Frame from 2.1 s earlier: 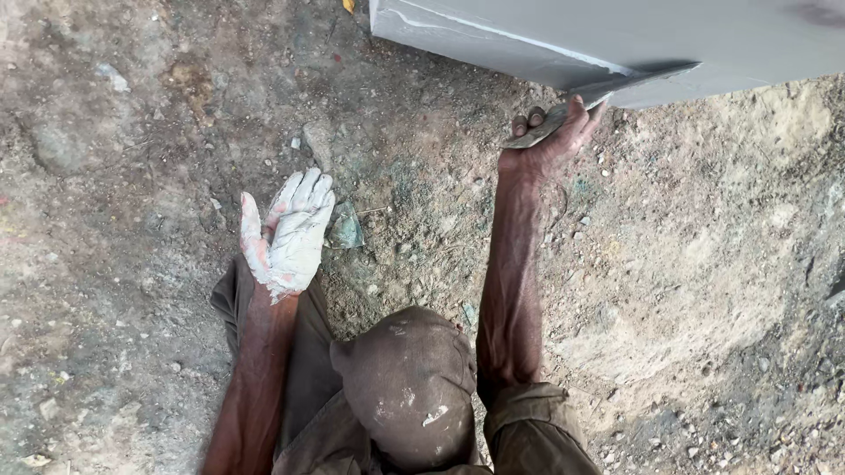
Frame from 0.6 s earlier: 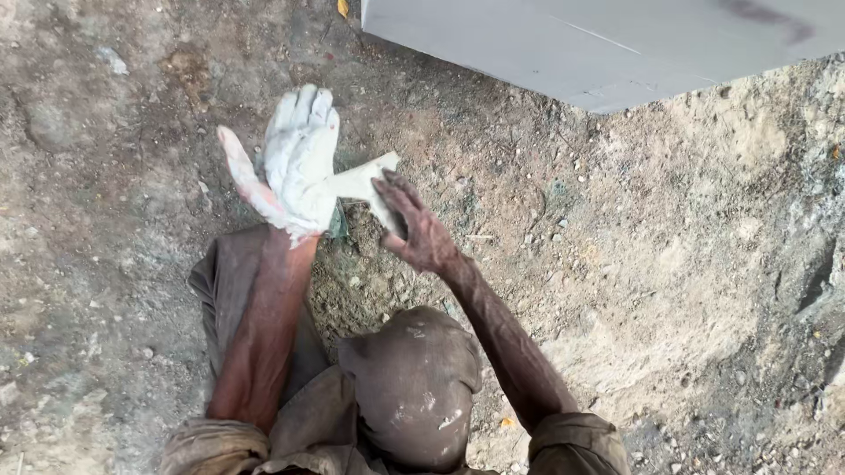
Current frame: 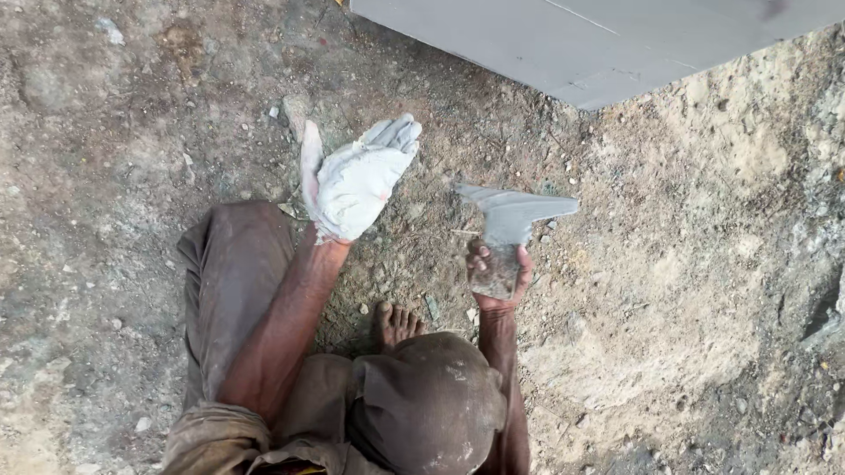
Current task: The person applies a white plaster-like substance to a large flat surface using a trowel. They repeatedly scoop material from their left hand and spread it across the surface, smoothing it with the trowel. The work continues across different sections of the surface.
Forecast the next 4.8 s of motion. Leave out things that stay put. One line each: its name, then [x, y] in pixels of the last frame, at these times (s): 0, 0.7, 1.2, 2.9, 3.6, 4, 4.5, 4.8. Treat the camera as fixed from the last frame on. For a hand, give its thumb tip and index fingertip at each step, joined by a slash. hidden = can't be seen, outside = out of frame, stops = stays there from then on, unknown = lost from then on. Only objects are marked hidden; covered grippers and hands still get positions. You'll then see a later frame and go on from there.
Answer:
T-shaped metal putty scraper: [507, 231] [696, 117] outside [703, 197] [441, 225] [475, 249] [503, 231] [485, 225]
left hand: [306, 127]/[396, 123] [326, 164]/[380, 164] [339, 168]/[389, 161] [372, 167]/[413, 164] [288, 156]/[367, 119] [344, 169]/[427, 167] [331, 129]/[389, 138] [334, 129]/[383, 144]
right hand: [522, 253]/[494, 224] [650, 175]/[691, 121] [681, 2]/outside [690, 216]/[715, 173] [444, 258]/[456, 209] [489, 272]/[463, 230] [514, 245]/[494, 221] [500, 238]/[475, 217]

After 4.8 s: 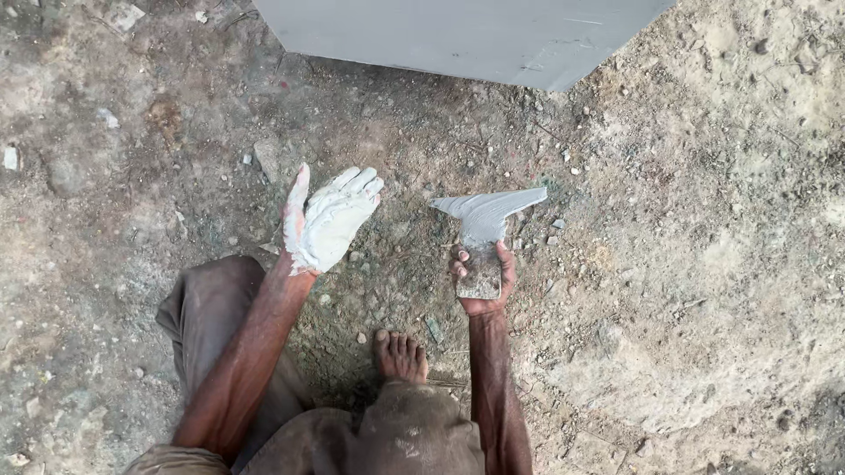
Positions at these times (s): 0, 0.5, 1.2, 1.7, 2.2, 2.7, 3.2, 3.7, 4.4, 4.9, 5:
T-shaped metal putty scraper: [483, 234] [470, 238] outside outside outside outside hidden hidden hidden hidden hidden
left hand: [299, 165]/[360, 169] [330, 197]/[378, 215] outside unknown
right hand: [500, 245]/[472, 227] [489, 248]/[469, 239] outside outside outside outside unknown

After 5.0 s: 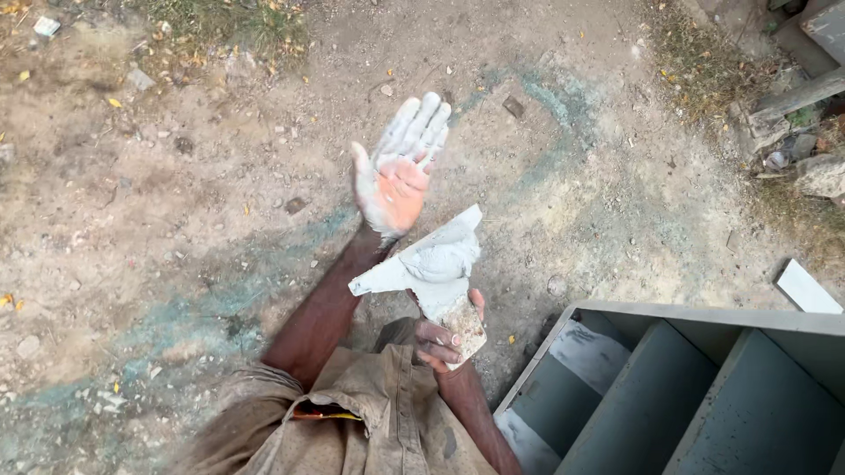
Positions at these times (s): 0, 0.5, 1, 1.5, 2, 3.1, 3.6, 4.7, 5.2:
T-shaped metal putty scraper: [438, 281] [492, 114] outside outside outside outside outside outside outside
left hand: [350, 148]/[411, 113] [451, 24]/[484, 38] outside outside outside outside outside outside outside
right hand: [477, 299]/[418, 287] [522, 120]/[487, 106] outside outside outside outside outside outside outside

